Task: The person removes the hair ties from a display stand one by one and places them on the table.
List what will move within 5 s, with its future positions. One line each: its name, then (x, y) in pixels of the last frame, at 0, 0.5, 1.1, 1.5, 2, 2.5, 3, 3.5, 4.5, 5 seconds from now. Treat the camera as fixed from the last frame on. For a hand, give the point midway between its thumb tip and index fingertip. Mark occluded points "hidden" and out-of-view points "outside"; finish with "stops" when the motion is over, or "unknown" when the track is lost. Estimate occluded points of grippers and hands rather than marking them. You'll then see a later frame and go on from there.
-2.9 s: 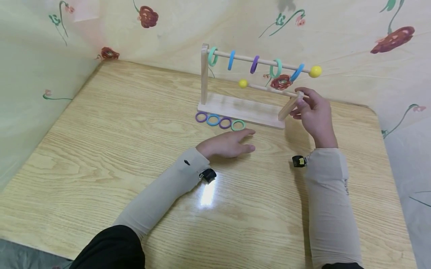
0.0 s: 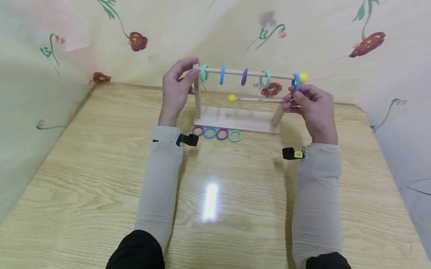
blue hair tie: (297, 82) (302, 79) (319, 75) (324, 79) (305, 96) (262, 125) (249, 140) (249, 137) stops
right hand: (298, 90) (310, 83) (320, 79) (324, 84) (310, 104) (270, 133) (258, 146) (257, 142) (255, 140) (270, 101)

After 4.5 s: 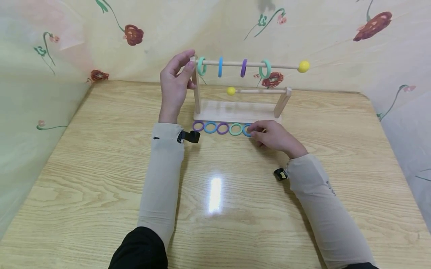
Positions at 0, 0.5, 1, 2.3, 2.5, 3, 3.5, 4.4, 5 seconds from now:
mint green hair tie: (265, 69) (265, 69) (261, 72) (248, 68) (249, 69) (255, 70) (279, 71) (330, 58) (313, 79)
right hand: (257, 133) (271, 91) (264, 83) (250, 79) (253, 81) (261, 82) (284, 82) (328, 65) (316, 86)

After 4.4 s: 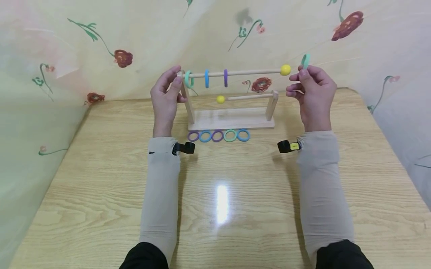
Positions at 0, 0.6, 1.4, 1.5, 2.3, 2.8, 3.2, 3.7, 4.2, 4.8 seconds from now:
mint green hair tie: (306, 61) (293, 82) (258, 132) (257, 134) stops
purple hair tie: (226, 78) (226, 78) (226, 78) (226, 78) (226, 78) (226, 78) (226, 78) (224, 81) (237, 80) (271, 78)
right hand: (305, 68) (297, 89) (269, 137) (267, 139) (264, 139) (264, 128) (244, 96) (229, 92) (245, 90) (276, 87)

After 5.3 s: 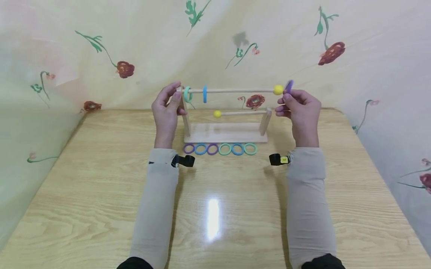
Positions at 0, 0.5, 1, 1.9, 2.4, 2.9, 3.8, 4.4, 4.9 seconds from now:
purple hair tie: (289, 87) (289, 90) (284, 105) (266, 141) (264, 150) (264, 149) stops
right hand: (290, 94) (291, 96) (291, 112) (276, 150) (274, 155) (278, 150) (277, 145) (228, 106) (209, 97)

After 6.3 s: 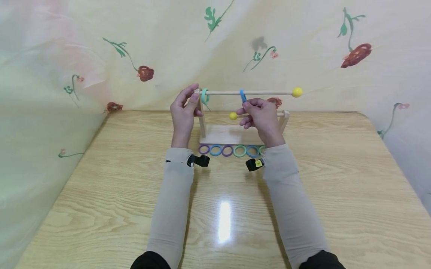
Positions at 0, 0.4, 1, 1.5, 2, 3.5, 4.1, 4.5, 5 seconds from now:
blue hair tie: (243, 96) (273, 91) (296, 92) (316, 85) (311, 109) (285, 151) (296, 156) (300, 160) (295, 150)
right hand: (250, 104) (275, 99) (299, 100) (313, 93) (318, 117) (297, 154) (309, 153) (313, 162) (305, 156)

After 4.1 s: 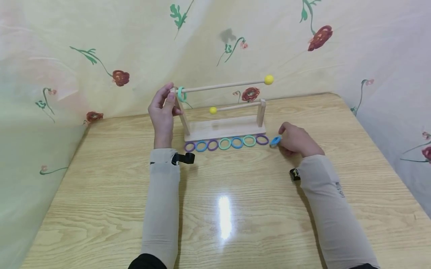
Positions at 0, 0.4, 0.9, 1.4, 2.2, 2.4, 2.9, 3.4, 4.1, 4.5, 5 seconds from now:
blue hair tie: (275, 141) (280, 145) (273, 136) (272, 134) (271, 133) (272, 133) (266, 135) stops
mint green hair tie: (181, 95) (181, 95) (181, 95) (181, 95) (181, 95) (181, 95) (181, 95) (181, 95) (180, 94) (183, 98) (192, 98)
right hand: (288, 138) (293, 146) (285, 141) (283, 137) (283, 135) (285, 137) (274, 126) (236, 104) (187, 102) (191, 107) (203, 109)

